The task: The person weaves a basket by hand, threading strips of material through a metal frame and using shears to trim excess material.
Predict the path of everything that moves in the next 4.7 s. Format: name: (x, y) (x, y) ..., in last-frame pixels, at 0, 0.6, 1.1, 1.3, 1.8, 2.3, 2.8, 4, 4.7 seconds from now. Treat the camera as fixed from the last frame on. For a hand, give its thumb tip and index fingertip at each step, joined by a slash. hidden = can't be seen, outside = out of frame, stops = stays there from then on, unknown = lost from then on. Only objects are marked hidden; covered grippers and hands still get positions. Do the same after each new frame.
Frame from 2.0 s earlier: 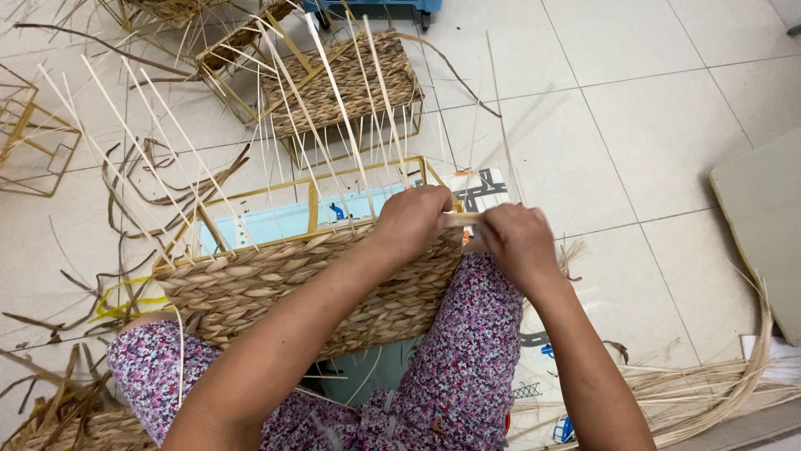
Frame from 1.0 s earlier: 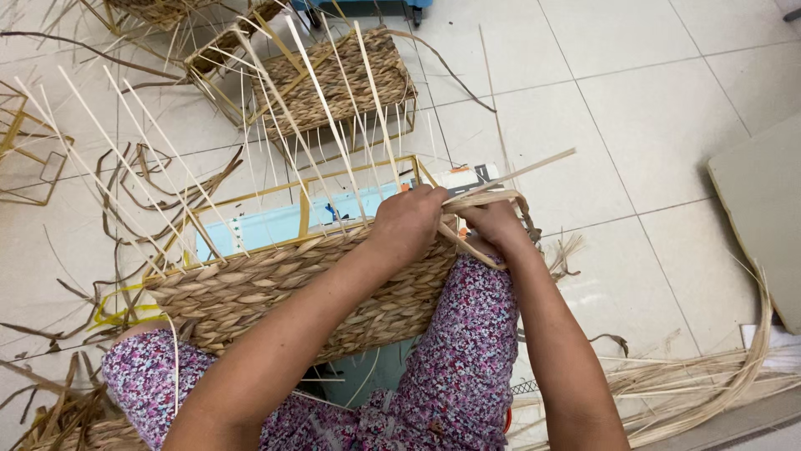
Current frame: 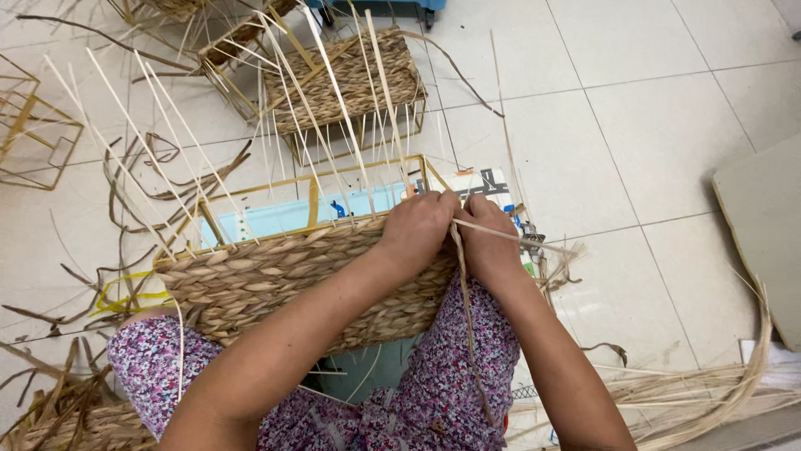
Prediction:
dried water hyacinth weaving strip: (467, 294) (492, 273) (440, 240) (471, 199) (479, 188) (502, 234) (518, 213) (436, 212) (437, 211)
left hand: (440, 220)/(441, 212) (447, 216)/(449, 197) (442, 221)/(443, 201) (439, 218)/(443, 205) (439, 219)/(443, 207) (462, 199)/(446, 206) (443, 218)/(451, 201) (431, 209)/(428, 206) (427, 206)/(430, 201)
right hand: (456, 226)/(457, 218) (467, 215)/(465, 210) (464, 212)/(465, 203) (495, 183)/(490, 159) (510, 166)/(503, 156) (551, 209)/(508, 222) (472, 220)/(471, 212) (455, 210)/(443, 212) (455, 203)/(444, 211)

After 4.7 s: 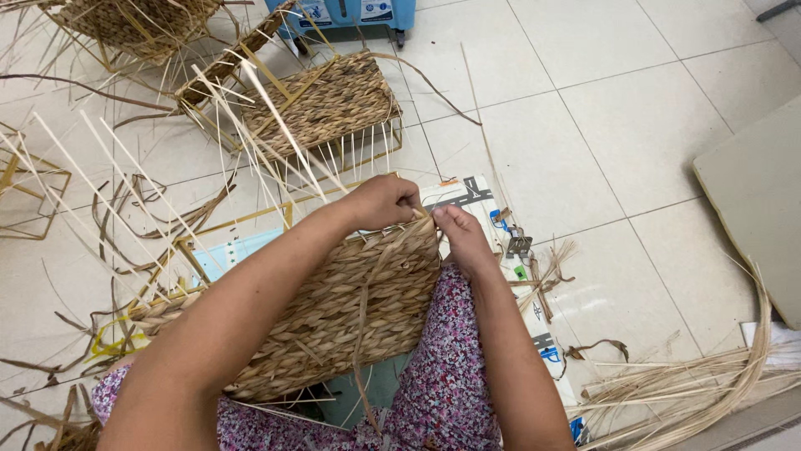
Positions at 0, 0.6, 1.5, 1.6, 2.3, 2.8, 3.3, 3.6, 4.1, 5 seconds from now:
dried water hyacinth weaving strip: (419, 219) (422, 219) (440, 227) (445, 221) (439, 227) (459, 215) (468, 181) (460, 190) (425, 218) (429, 203)
left hand: (408, 216)/(412, 210) (421, 220)/(412, 213) (438, 207)/(433, 202) (441, 209)/(432, 204) (459, 187)/(431, 213) (455, 215)/(439, 213) (436, 184)/(431, 184) (422, 215)/(419, 210) (402, 211)/(414, 202) (444, 159)/(443, 146)
right hand: (437, 210)/(427, 219) (432, 213)/(425, 201) (459, 206)/(463, 229) (469, 198)/(475, 223) (443, 218)/(449, 205) (470, 205)/(475, 208) (445, 215)/(440, 206) (447, 209)/(441, 210) (440, 209)/(428, 215) (429, 222)/(425, 198)

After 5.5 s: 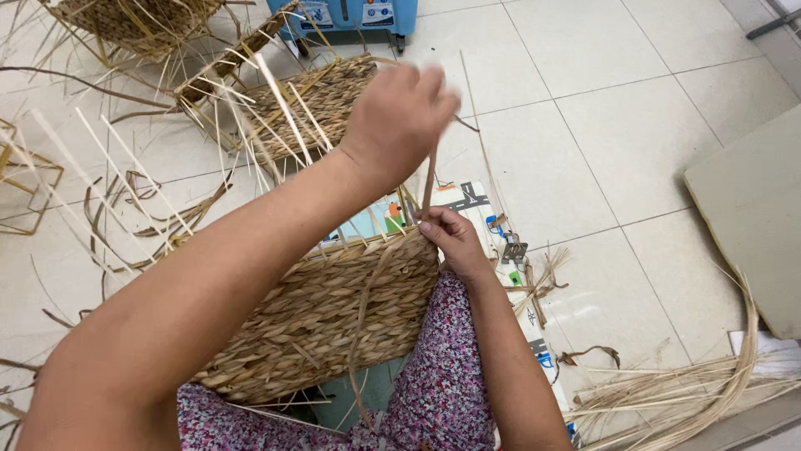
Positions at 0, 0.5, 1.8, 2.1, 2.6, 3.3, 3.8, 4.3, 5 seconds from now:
dried water hyacinth weaving strip: (429, 182) (516, 165) (470, 200) (529, 163) (446, 216) stops
left hand: (444, 111)/(438, 101) (504, 19)/outside (414, 203)/(411, 200) (402, 213)/(407, 205) (402, 216)/(415, 202) (303, 277)/(312, 256) (310, 278)/(315, 249) (295, 287)/(305, 252) (314, 287)/(302, 284)
right hand: (424, 226)/(416, 214) (440, 214)/(434, 211) (432, 222)/(425, 214) (443, 203)/(444, 199) (568, 249)/(589, 218) (363, 294)/(346, 261) (369, 286)/(345, 261) (336, 282)/(332, 227) (325, 236)/(292, 214)

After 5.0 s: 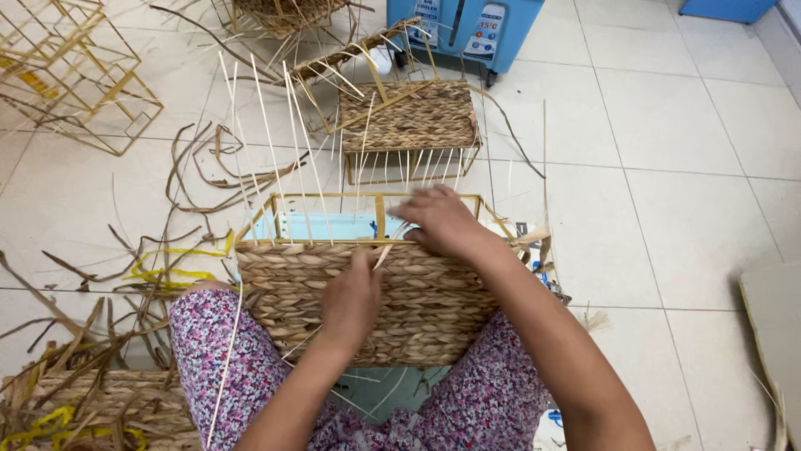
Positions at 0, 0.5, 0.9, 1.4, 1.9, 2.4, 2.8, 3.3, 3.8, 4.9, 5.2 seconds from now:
woven basket on gold metal frame: (376, 288) (376, 292) (375, 290) (371, 294) (376, 288) (377, 287) (377, 291) (384, 288) (379, 287) (388, 278) (389, 274)
left hand: (380, 270)/(369, 265) (356, 315)/(352, 294) (346, 342)/(353, 318) (386, 378)/(394, 357) (408, 245)/(413, 240) (409, 250)/(418, 234) (413, 226)/(422, 214) (411, 255)/(409, 248) (255, 256)/(271, 239) (273, 260)/(269, 235) (263, 276)/(258, 246)
right hand: (410, 227)/(390, 198) (410, 235)/(414, 231) (397, 217)/(410, 215) (460, 126)/(475, 112) (461, 251)/(457, 248) (458, 263)/(459, 256) (455, 262)/(460, 253) (440, 287)/(443, 279) (327, 303)/(321, 269) (305, 283)/(311, 232) (286, 269)/(303, 220)

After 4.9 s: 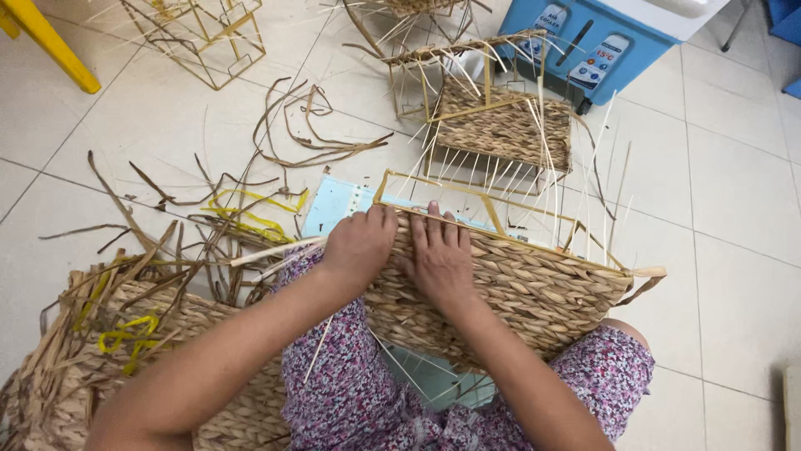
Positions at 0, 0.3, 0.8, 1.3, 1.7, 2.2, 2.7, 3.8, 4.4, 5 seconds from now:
woven basket on gold metal frame: (488, 282) (489, 278) (493, 290) (492, 291) (493, 289) (493, 290) (468, 288) (490, 271) (488, 280) (484, 283)
left hand: (382, 231)/(386, 206) (368, 244)/(371, 214) (380, 219)/(369, 210) (375, 232)/(367, 233) (375, 238)/(367, 237) (368, 253)/(364, 253) (353, 309)/(344, 291) (390, 278)/(363, 247) (381, 304)/(368, 275) (371, 300)/(363, 262)
right hand: (398, 261)/(419, 214) (384, 242)/(412, 199) (411, 205)/(402, 180) (397, 207)/(397, 204) (394, 207)/(395, 205) (402, 173)/(400, 169) (522, 71)/(507, 93) (598, 298)/(587, 298) (602, 326)/(594, 325) (589, 353)/(586, 347)

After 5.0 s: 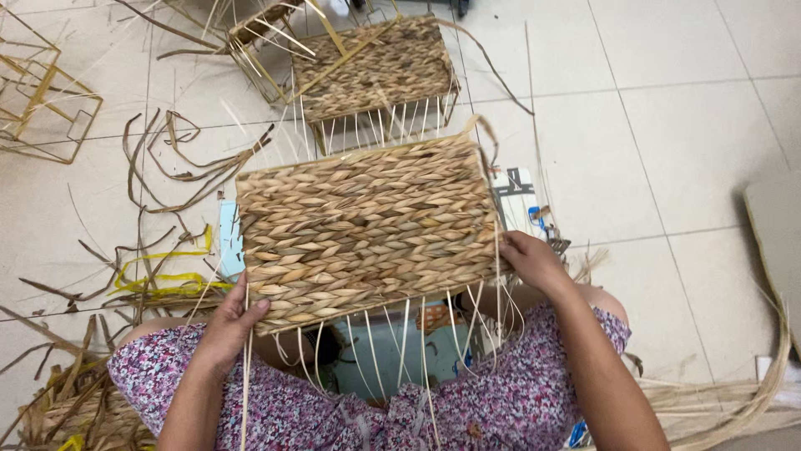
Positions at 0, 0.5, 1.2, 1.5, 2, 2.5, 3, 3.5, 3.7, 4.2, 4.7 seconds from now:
woven basket on gold metal frame: (369, 232) (331, 142) (369, 247) (352, 240) (348, 233) (367, 236) (384, 244) (373, 242) stops
red-handled shears: hidden hidden hidden hidden hidden hidden hidden hidden (623, 266) (469, 238) (435, 229)
left hand: (269, 301)/(253, 268) (238, 246)/(202, 217) (268, 316)/(254, 301) (251, 318)/(237, 299) (258, 321)/(238, 306) (251, 319)/(245, 317) (362, 255)/(346, 250) (403, 243)/(396, 240) (470, 252)/(466, 246) (475, 223)/(479, 218) (309, 201)/(313, 191)
right hand: (502, 246)/(502, 240) (490, 195)/(495, 188) (500, 267)/(503, 262) (576, 251)/(583, 243) (516, 355)/(517, 354) (503, 319)/(503, 316) (522, 302)/(522, 299) (554, 311)/(555, 310) (607, 304)/(609, 304) (494, 274)/(495, 258) (432, 270)/(454, 225)

